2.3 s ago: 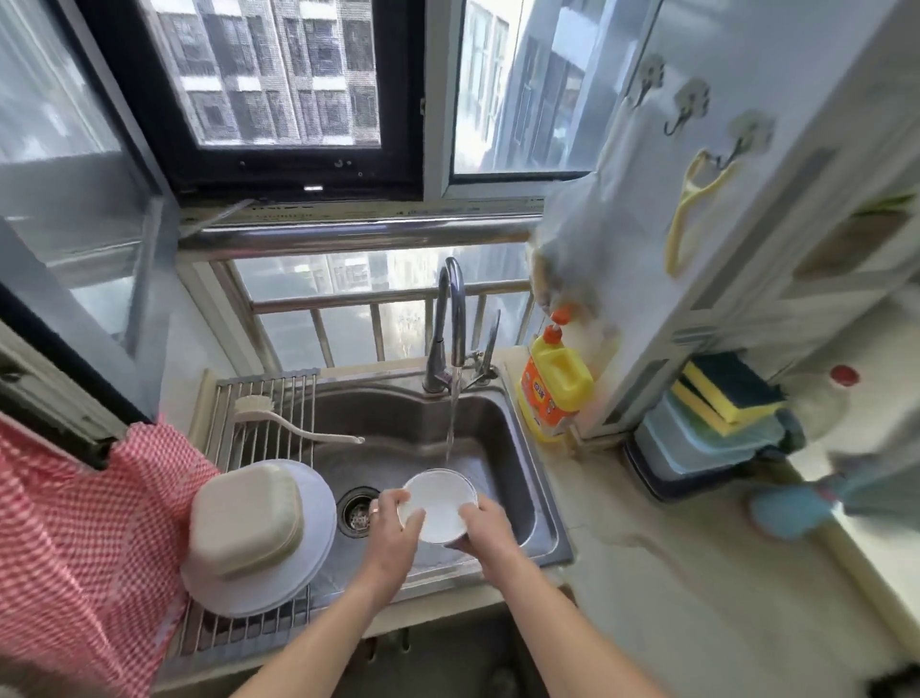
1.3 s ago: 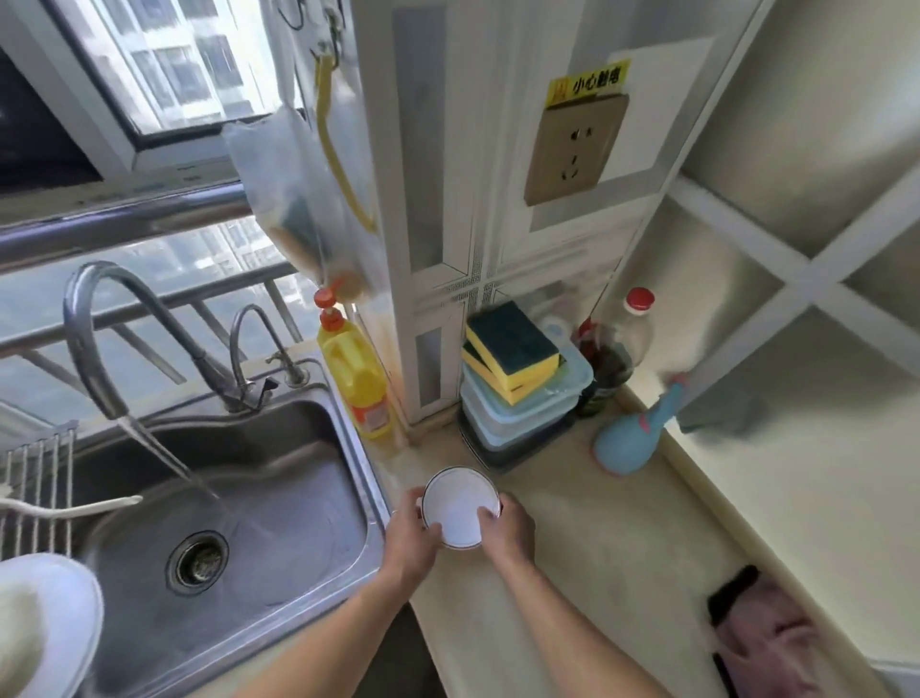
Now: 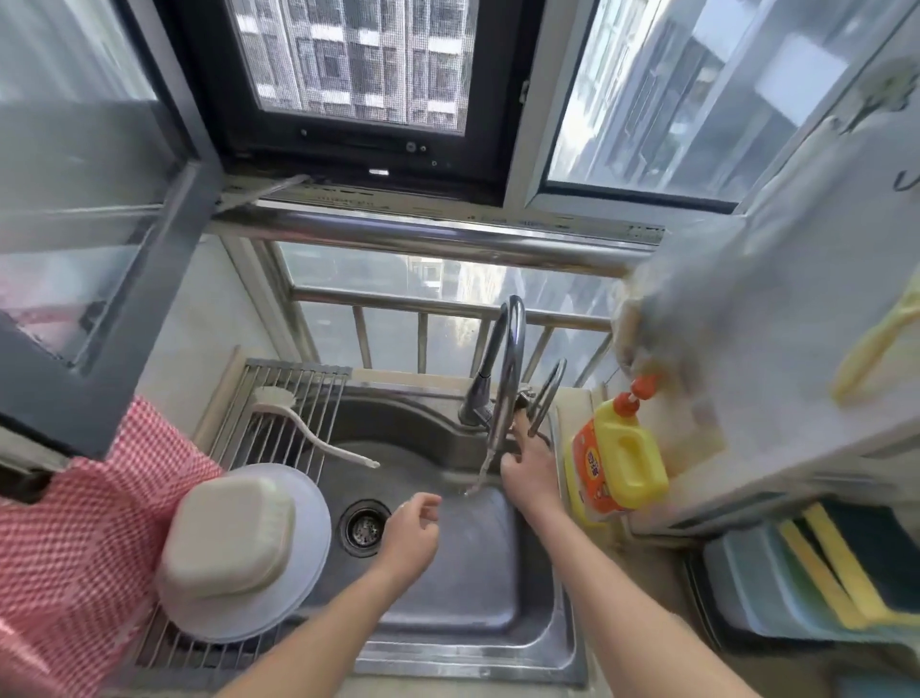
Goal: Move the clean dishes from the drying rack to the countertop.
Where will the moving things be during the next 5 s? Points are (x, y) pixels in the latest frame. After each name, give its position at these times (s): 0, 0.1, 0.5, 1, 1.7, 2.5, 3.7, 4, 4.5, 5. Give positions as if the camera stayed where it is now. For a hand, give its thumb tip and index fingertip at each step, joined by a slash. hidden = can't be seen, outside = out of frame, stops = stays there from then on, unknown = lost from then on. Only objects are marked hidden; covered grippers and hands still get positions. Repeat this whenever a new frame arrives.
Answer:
stack of square pastel plates: (227, 535) (227, 535) (227, 535) (259, 520) (275, 537) (336, 511) (432, 510) (423, 519) (437, 547) (486, 612)
left hand: (428, 533)/(440, 508) (423, 532)/(435, 507) (280, 515)/(290, 498) (186, 532)/(177, 550) (226, 515)/(188, 548) (305, 479)/(302, 507) (416, 541)/(416, 486) (404, 486)/(415, 501) (404, 484)/(430, 527) (462, 613)/(481, 569)
right hand: (511, 460)/(513, 407) (507, 462)/(511, 418) (340, 518)/(323, 514) (225, 525)/(292, 501) (254, 512)/(294, 503) (339, 489)/(352, 513) (448, 521)/(465, 485) (440, 510)/(452, 498) (510, 511)/(457, 519) (523, 585)/(498, 583)

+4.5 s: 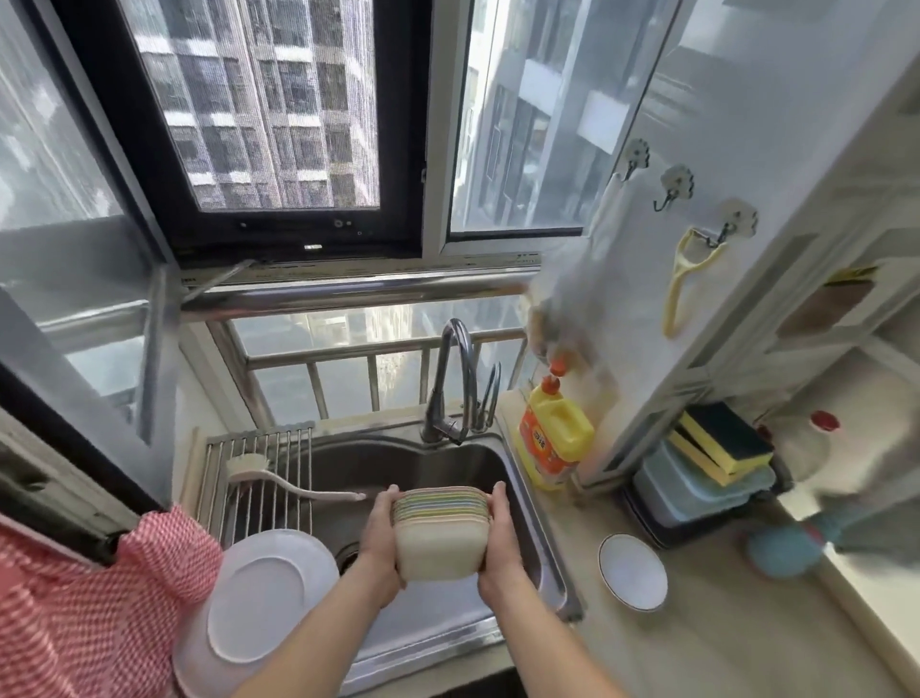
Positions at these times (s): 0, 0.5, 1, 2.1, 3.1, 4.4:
stack of square pastel plates: (441, 533) (495, 569) (715, 595) (751, 627) stops
large round white plate: (259, 612) (259, 612) (259, 612) (259, 612) (272, 616) (432, 481)
left hand: (403, 487)/(431, 517) (477, 566)/(481, 534) (683, 591)/(688, 581) (604, 549)/(606, 540) (216, 646)/(194, 635) (397, 488)/(380, 490)
right hand: (490, 483)/(451, 505) (514, 541)/(495, 550) (751, 602)/(730, 589) (649, 534)/(644, 530) (287, 578)/(322, 577) (478, 436)/(468, 443)

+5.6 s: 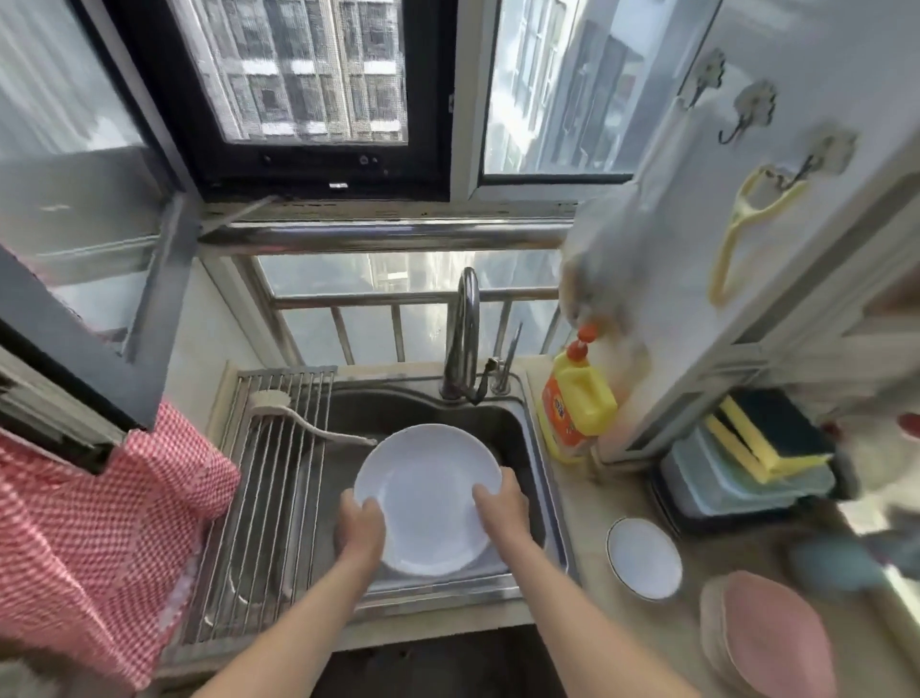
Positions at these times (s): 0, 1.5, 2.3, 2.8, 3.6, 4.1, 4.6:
stack of square pastel plates: (769, 638) (769, 638) (770, 639) outside outside (767, 646) (767, 646)
large round white plate: (428, 498) outside outside stops
left hand: (369, 507)/(370, 497) outside (740, 650)/(739, 618) outside outside (672, 586)/(650, 591) (619, 551)/(616, 544)
right hand: (477, 490)/(485, 479) outside (804, 657)/(797, 635) outside outside (799, 619)/(797, 616) (692, 560)/(692, 569)

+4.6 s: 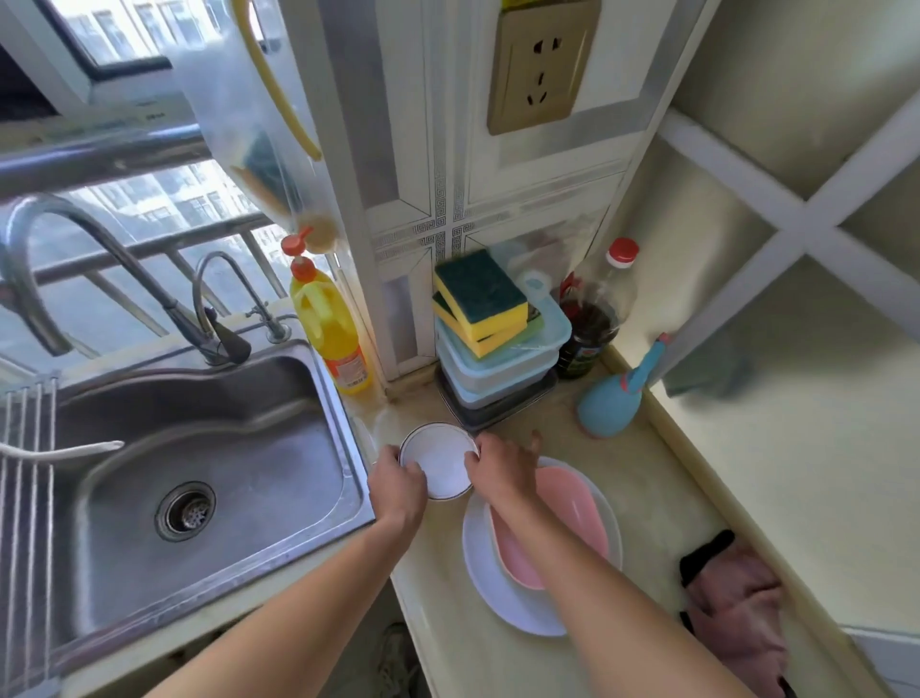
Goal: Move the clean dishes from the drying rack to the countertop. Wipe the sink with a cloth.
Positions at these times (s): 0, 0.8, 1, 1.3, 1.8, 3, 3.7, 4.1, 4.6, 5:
small white bowl: (437, 461) (555, 541) (555, 541) (555, 541) (555, 541) hidden hidden hidden hidden hidden
pink and black cloth: (737, 616) (737, 616) (726, 634) (676, 654) outside (429, 455) (352, 444) stops
white long-handled dish brush: (50, 455) (50, 455) (50, 455) (50, 455) (50, 455) (50, 455) (50, 455) (50, 455) (20, 463) (101, 431)
left hand: (403, 465)/(405, 458) (512, 558)/(515, 516) (508, 559)/(502, 531) (486, 607)/(496, 585) (392, 629)/(407, 631) (228, 478)/(245, 471) (105, 442)/(123, 434) (9, 500)/(28, 486) outside/(6, 508) (59, 459)/(63, 427)
right hand: (475, 448)/(482, 456) (609, 553)/(609, 529) (697, 607)/(728, 568) (664, 666)/(688, 619) (402, 667)/(409, 653) (370, 444)/(385, 428) (244, 371)/(233, 360) (104, 435)/(111, 430) (50, 481)/(55, 495) (63, 420)/(95, 435)

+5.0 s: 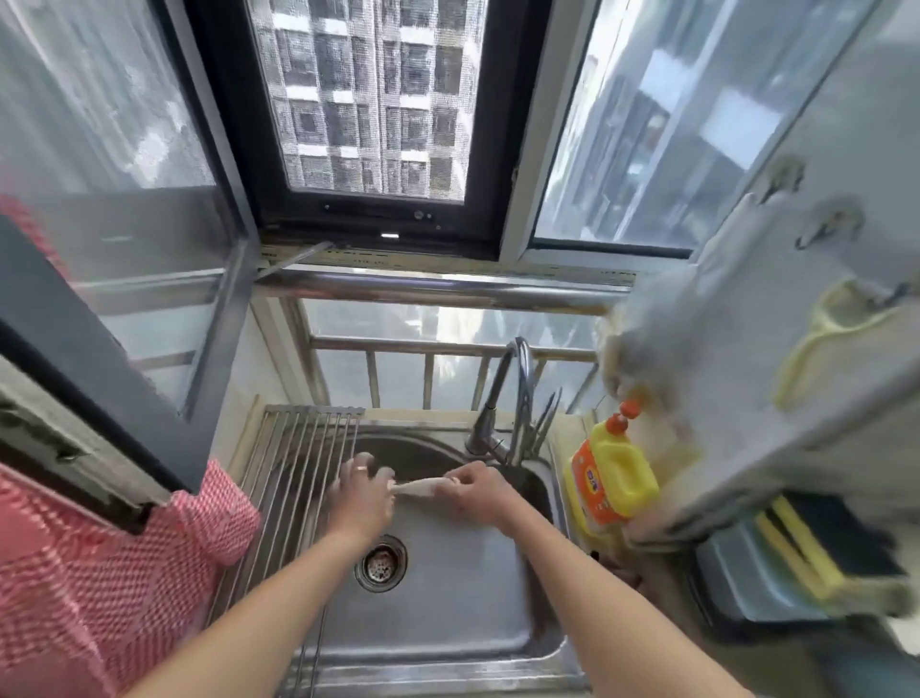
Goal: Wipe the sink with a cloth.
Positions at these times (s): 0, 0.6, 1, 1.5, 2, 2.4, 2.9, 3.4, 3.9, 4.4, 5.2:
pink and black cloth: (621, 573) (621, 573) (621, 573) (621, 573) (621, 573) (621, 573) (621, 573) (621, 573) (621, 573) (644, 657) (494, 659)
white long-handled dish brush: (410, 486) (554, 497) (645, 378) (719, 298) (705, 301) (699, 299) (699, 313) stops
left hand: (386, 500)/(392, 473) (557, 507)/(561, 525) (579, 434)/(595, 419) (527, 378)/(542, 351) (541, 382)/(551, 368) (541, 378)/(549, 366) (538, 437)/(545, 384) (488, 529)/(509, 502) (509, 555)/(529, 546) (518, 563)/(534, 560) (475, 635)/(488, 645)
right hand: (436, 486)/(445, 506) (578, 457)/(580, 484) (662, 372)/(643, 400) (740, 291)/(714, 310) (741, 295)/(711, 315) (718, 314)/(699, 329) (641, 469)/(648, 455) (639, 466)/(650, 469) (637, 469)/(651, 473) (648, 549)/(651, 557) (515, 611)/(507, 622)

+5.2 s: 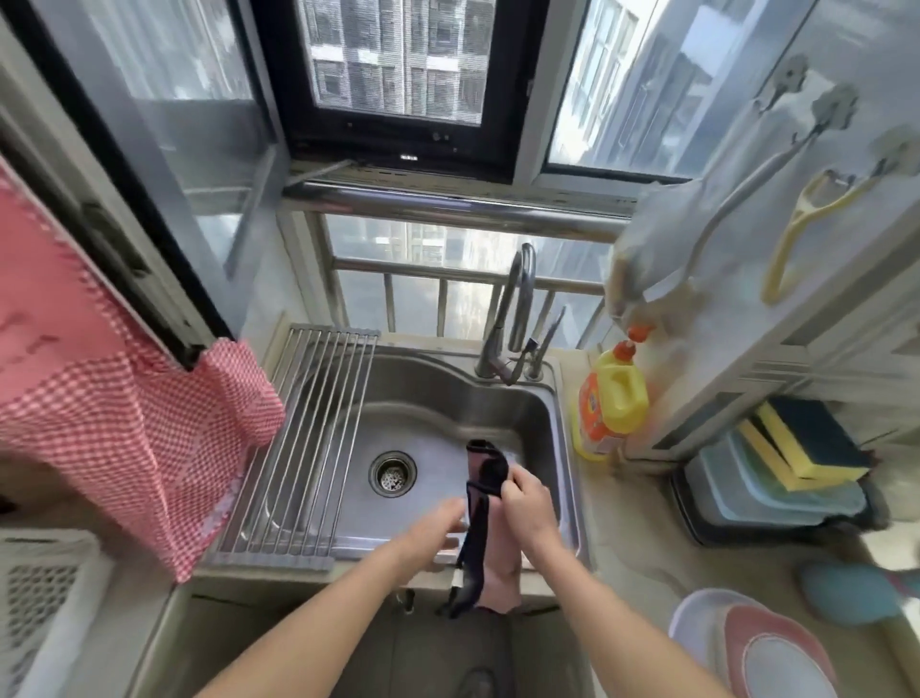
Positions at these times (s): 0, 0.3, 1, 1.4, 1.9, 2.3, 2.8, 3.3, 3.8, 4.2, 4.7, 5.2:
pink and black cloth: (486, 533) (417, 544) (436, 556) (525, 558) (428, 560) (421, 557) (542, 581) (424, 584) (457, 576) (549, 584) (571, 550) (561, 491)
left hand: (470, 505)/(481, 519) (421, 531)/(436, 533) (342, 545)/(330, 499) (349, 546)/(331, 499) (350, 549)/(330, 500) (351, 549)/(331, 500) (352, 551)/(331, 500) (353, 553)/(333, 499) (353, 548)/(331, 499) (350, 539)/(336, 502) (365, 511)/(353, 494) (402, 515)/(392, 501)
right hand: (507, 490)/(499, 497) (400, 514)/(408, 512) (414, 559)/(412, 540) (512, 561)/(509, 541) (403, 568)/(395, 540) (417, 562)/(405, 538) (554, 572)/(532, 548) (423, 561)/(401, 529) (459, 561)/(432, 529) (555, 552)/(532, 533) (559, 484)/(552, 484) (550, 483)/(550, 452)

